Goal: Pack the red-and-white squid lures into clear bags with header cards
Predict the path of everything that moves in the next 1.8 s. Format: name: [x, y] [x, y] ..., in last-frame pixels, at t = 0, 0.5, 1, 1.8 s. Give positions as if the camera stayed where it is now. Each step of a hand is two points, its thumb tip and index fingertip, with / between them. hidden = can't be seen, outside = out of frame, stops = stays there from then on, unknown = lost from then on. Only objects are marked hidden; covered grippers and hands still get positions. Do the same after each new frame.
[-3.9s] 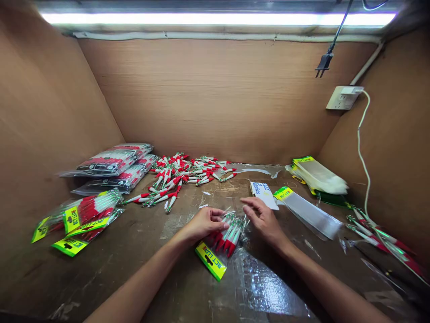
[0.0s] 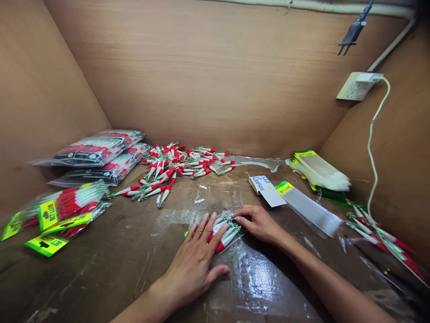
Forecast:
right hand: [236, 217]/[232, 219] [238, 213]/[244, 227] unknown

